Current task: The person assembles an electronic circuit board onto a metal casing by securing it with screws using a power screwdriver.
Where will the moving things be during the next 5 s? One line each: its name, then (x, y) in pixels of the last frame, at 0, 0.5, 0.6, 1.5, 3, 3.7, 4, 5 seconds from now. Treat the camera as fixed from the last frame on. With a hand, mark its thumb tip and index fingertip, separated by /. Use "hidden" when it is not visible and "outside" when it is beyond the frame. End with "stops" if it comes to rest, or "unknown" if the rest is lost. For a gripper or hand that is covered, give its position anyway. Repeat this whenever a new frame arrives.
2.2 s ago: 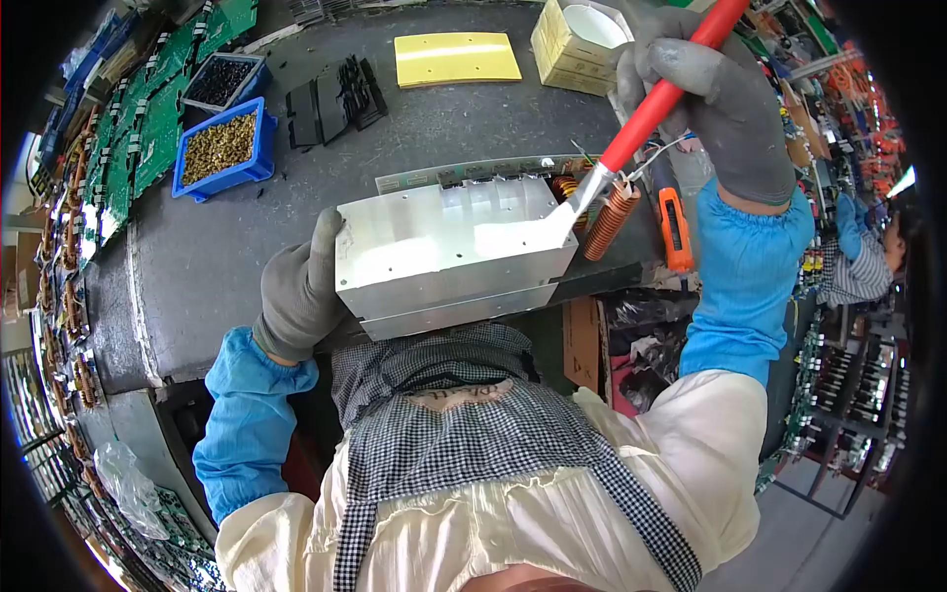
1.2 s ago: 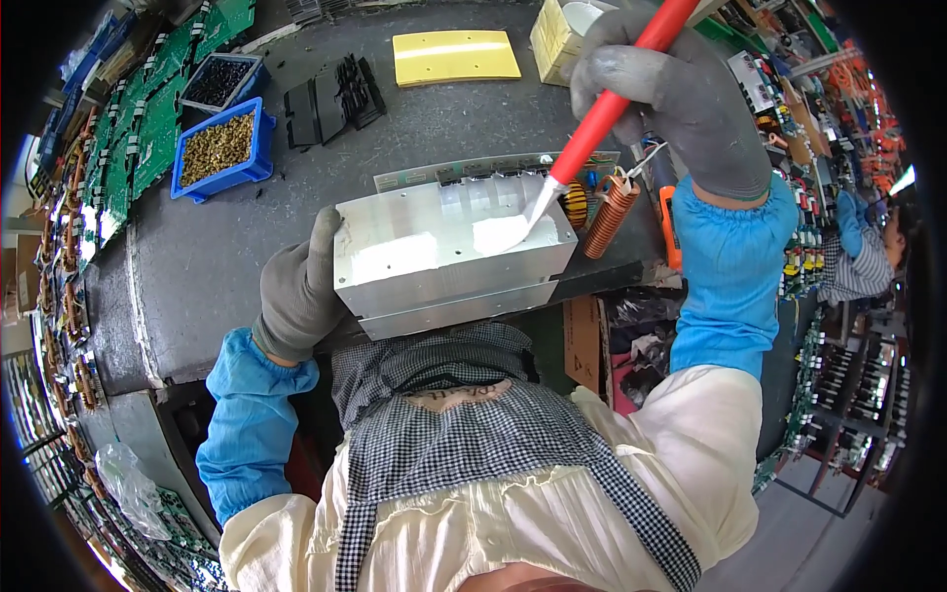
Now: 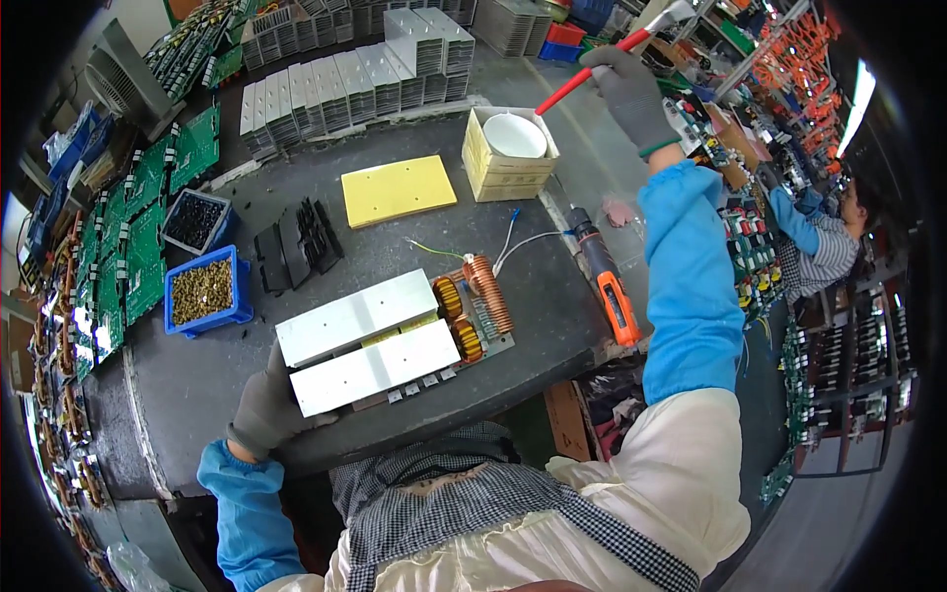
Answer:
circuit board with aluminum heat sinks: (388, 337) (388, 337) (380, 338) (382, 327) (378, 276) stops
red-handled brush: (604, 62) (543, 93) stops
pink thermal pad: hidden hidden hidden hidden (643, 194) (618, 218) (626, 219) (446, 255)
left hand: (334, 420)/(292, 328) (331, 421)/(300, 336) (329, 421)/(304, 341) (325, 423)/(314, 349) (291, 326)/(322, 338) (278, 330)/(303, 340) (277, 329)/(303, 340) (289, 334)/(320, 340)
right hand: (596, 68)/(582, 63) (605, 143)/(609, 137) (628, 176)/(632, 169) (659, 196)/(657, 181) (662, 186)/(661, 173) (635, 211)/(633, 205) (639, 209)/(638, 203) (477, 220)/(469, 198)

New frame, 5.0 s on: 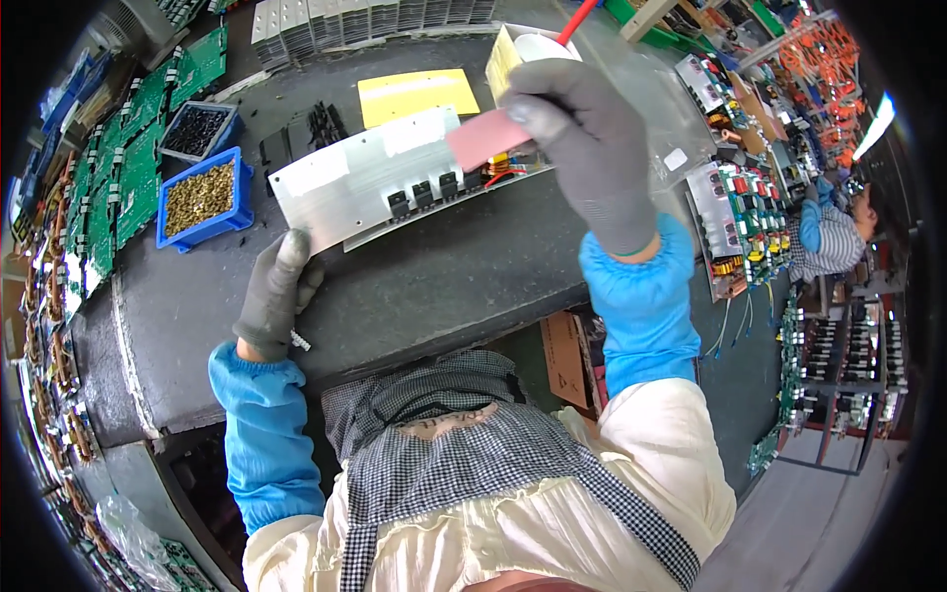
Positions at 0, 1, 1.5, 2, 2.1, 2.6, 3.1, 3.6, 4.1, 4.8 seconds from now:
pink thermal pad: (485, 138) (421, 134) (410, 135) (408, 132) (408, 133) (407, 132) (408, 135) (404, 138) stops
right hand: (522, 104)/(514, 83) (482, 131)/(469, 99) (419, 196)/(419, 145) (404, 201)/(417, 139) (404, 202)/(419, 142) (388, 221)/(404, 143) (405, 210)/(425, 136) (625, 129)/(639, 113) (631, 160)/(626, 151) (663, 159)/(659, 145)

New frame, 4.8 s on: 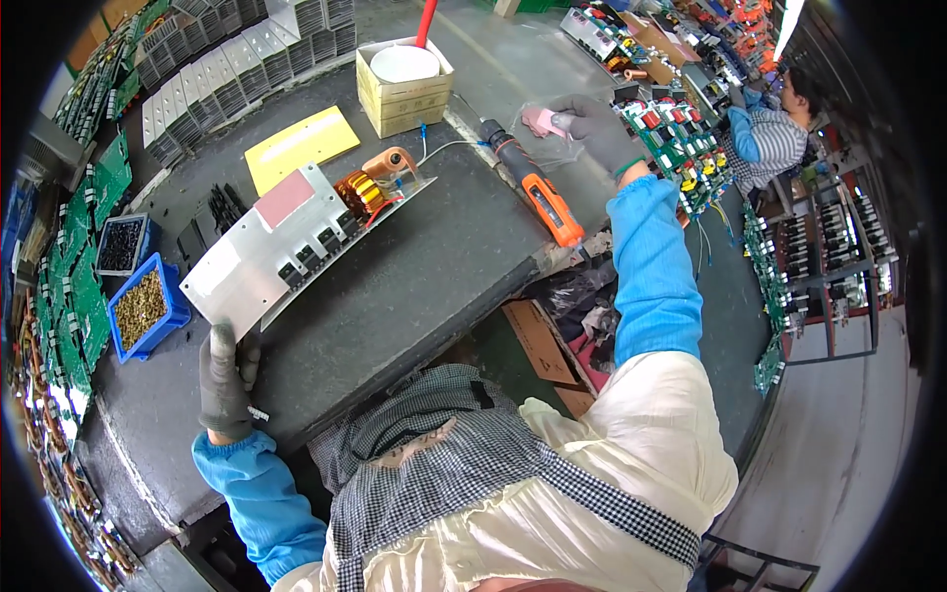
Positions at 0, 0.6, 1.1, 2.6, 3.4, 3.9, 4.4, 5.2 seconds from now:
circuit board with aluminum heat sinks: (289, 244) (290, 241) (283, 255) (271, 262) (259, 280) (261, 273) (258, 278) (313, 267)
pink thermal pad: (284, 198) (292, 191) hidden (301, 186) (295, 190) (294, 190) (293, 190) (337, 254)
pink thermal pad: (547, 121) (546, 106) (263, 242) (209, 274) (198, 283) (239, 252) (202, 283) (259, 318)
left hand: (215, 321)/(245, 319) (219, 322)/(254, 324) (236, 317)/(264, 316) (240, 312)/(266, 315) (238, 315)/(266, 314) (241, 317)/(266, 317) (238, 318)/(265, 319) (266, 371)/(254, 308)
right hand: (558, 121)/(552, 109) (555, 98)/(549, 89) (256, 227)/(238, 204) (257, 325)/(223, 276) (241, 354)/(206, 297) (229, 341)/(202, 278) (239, 340)/(219, 281) (551, 127)/(549, 116)

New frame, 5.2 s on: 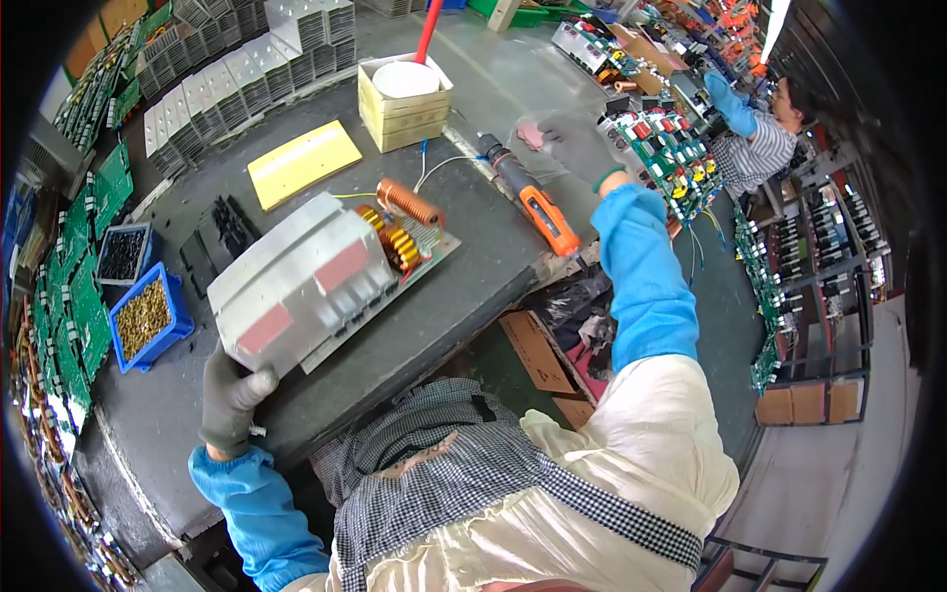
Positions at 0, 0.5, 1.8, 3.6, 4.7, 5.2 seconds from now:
circuit board with aluminum heat sinks: (318, 278) (339, 289) (334, 289) (348, 337) (346, 337) (356, 321)
left hand: (275, 381)/(258, 320) (302, 407)/(261, 345) (300, 396)/(263, 341) (297, 383)/(241, 339) (296, 381)/(237, 335) (277, 385)/(233, 345)
right hand: (545, 140)/(543, 128) (541, 139)/(540, 129) (547, 158)/(536, 139) (411, 279)/(369, 282) (471, 374)/(369, 275) (580, 121)/(575, 103)

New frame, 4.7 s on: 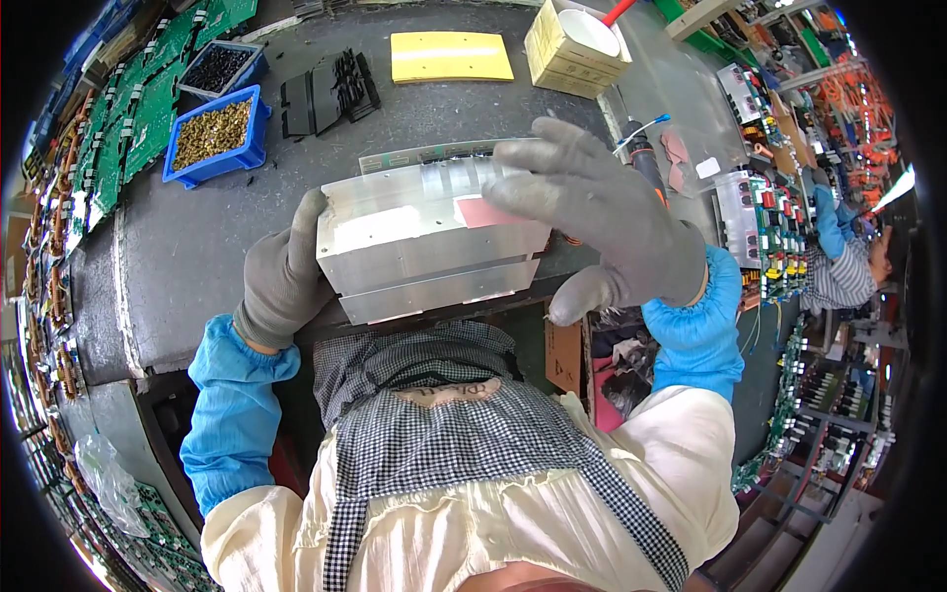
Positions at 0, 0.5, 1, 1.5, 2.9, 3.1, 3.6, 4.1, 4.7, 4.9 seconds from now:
circuit board with aluminum heat sinks: (444, 237) (454, 227) (465, 219) (456, 223) (420, 232) (428, 203) (425, 181) (427, 186) (436, 178) (441, 181)
pink thermal pad: hidden hidden hidden (680, 142) (406, 219) (401, 222) (390, 231) hidden hidden hidden
left hand: (350, 259)/(317, 184) (326, 256)/(303, 194) (330, 256)/(301, 189) (330, 258)/(301, 192) (349, 259)/(326, 178) (347, 251)/(325, 152) (332, 254)/(309, 139) (368, 164)/(359, 122) (361, 158)/(355, 109) (392, 142)/(382, 81)
right hand: (562, 337)/(507, 186) (730, 161)/(732, 143) (675, 179)/(671, 148) (706, 148)/(704, 124) (444, 296)/(392, 160) (463, 195)/(428, 75) (382, 64)/(366, 59) (365, 89)/(365, 99) (427, 67)/(394, 56) (510, 49)/(474, 37)

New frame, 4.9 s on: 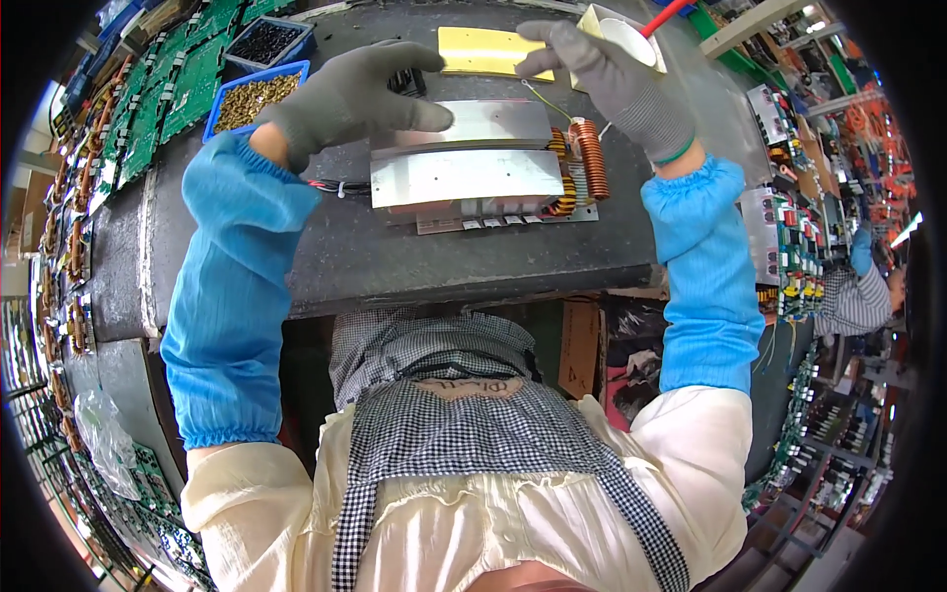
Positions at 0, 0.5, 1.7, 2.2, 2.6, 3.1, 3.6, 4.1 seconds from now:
yellow insulating sheet: (490, 52) (490, 52) (490, 52) (487, 56) (485, 15) (516, 52) (478, 148) (466, 159)
left hand: (437, 123)/(430, 66) (484, 135)/(473, 94) (441, 46)/outside (402, 72)/(441, 22) (385, 15)/outside (376, 134)/(391, 11) (392, 211)/(396, 84) (400, 139)/(387, 74)
right hand: (558, 45)/(523, 33) (544, 70)/(505, 62) (672, 121)/(641, 85) (637, 175)/(640, 164) (622, 169)/(625, 158) (700, 175)/(685, 149) (596, 114)/(587, 102) (540, 140)/(548, 122)

